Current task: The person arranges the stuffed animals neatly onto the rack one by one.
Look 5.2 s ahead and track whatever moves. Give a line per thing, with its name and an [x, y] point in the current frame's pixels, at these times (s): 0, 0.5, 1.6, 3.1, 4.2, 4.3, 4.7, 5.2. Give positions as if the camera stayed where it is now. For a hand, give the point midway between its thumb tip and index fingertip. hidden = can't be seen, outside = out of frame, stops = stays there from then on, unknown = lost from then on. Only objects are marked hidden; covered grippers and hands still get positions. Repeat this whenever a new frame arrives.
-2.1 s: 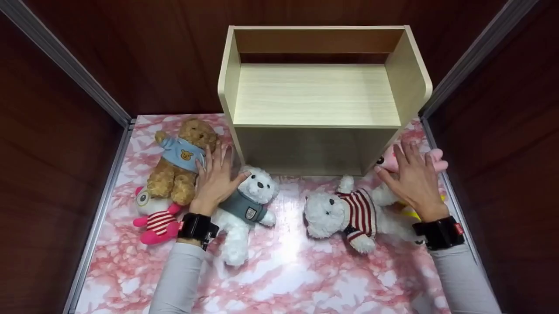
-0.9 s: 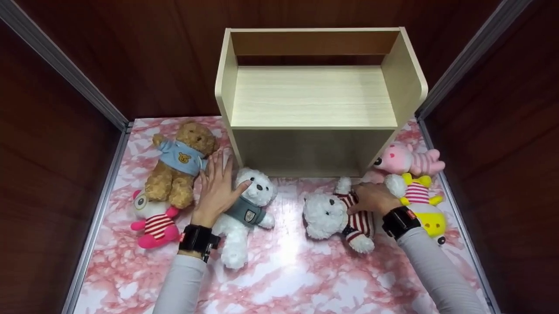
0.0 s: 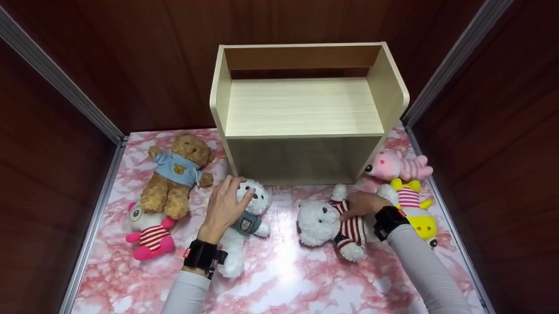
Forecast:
white teddy bear in red striped sweater: [346, 222] [334, 200] [312, 183] [303, 182] [324, 153] stops
left hand: [254, 183] [270, 186] [297, 180] [297, 185] [286, 185] stops
right hand: [350, 213] [345, 192] [323, 174] [311, 185] [337, 147] [338, 144] [338, 140] [338, 145]

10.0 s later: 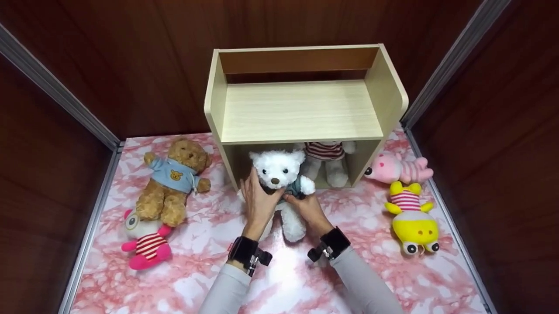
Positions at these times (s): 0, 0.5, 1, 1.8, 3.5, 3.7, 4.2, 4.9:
white teddy bear in green shirt: [278, 191] [284, 185] [282, 185] [269, 181] [279, 159] [283, 159] [287, 160] [283, 159]
left hand: [274, 172] [260, 184] [276, 184] [265, 180] [273, 150] [278, 149] [284, 153] [277, 159]
right hand: [290, 189] [299, 183] [296, 180] [317, 174] [319, 169] unknown

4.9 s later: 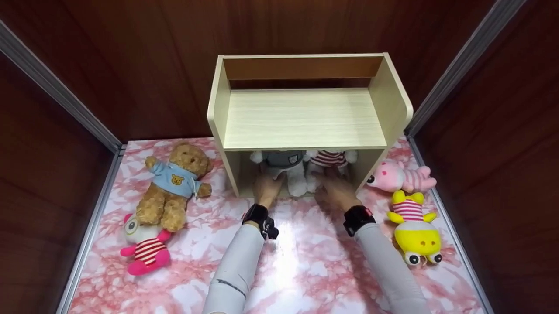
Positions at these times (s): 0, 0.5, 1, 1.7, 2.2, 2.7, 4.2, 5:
brown teddy bear in blue hoodie: [174, 184] [174, 184] [174, 184] [174, 184] [174, 184] [173, 182] [184, 188] [182, 190]
left hand: [279, 165] [276, 170] [272, 176] [239, 190] [197, 181] [166, 170] [179, 188] [186, 197]
right hand: [319, 179] [320, 176] [324, 177] [326, 182] [324, 186] [325, 188] [332, 190] [330, 187]

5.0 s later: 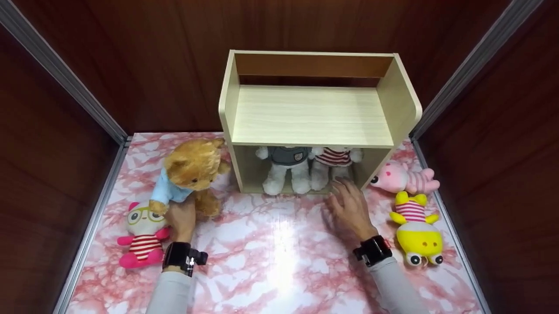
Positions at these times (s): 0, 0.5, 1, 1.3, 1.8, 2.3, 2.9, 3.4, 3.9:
white teddy bear in green shirt: [287, 162] [287, 162] [287, 162] [287, 162] [287, 162] [287, 162] [286, 159] [287, 156] [298, 157]
brown teddy bear in blue hoodie: [188, 183] [216, 189] [247, 196] [266, 200] [274, 202] [261, 206] [240, 207] [243, 209] [265, 196]
right hand: [335, 185] [328, 185] [313, 186] [302, 189] [296, 194] [285, 194] [289, 165] [278, 162] [298, 172]

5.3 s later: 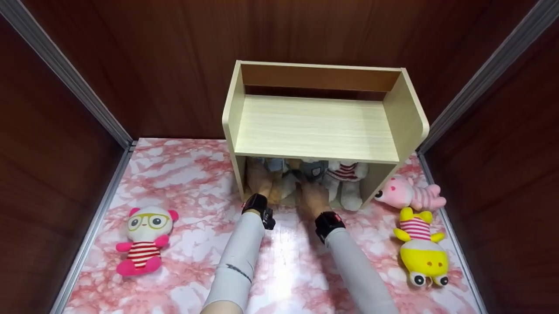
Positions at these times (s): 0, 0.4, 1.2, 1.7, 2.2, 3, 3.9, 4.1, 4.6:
left hand: [266, 159] [266, 160] [290, 177] [277, 168] [282, 170] [279, 194] [279, 192] [277, 193] [263, 202]
right hand: [301, 176] [301, 177] [299, 180] [303, 180] [302, 180] [303, 184] [402, 204] [421, 209] [418, 218]

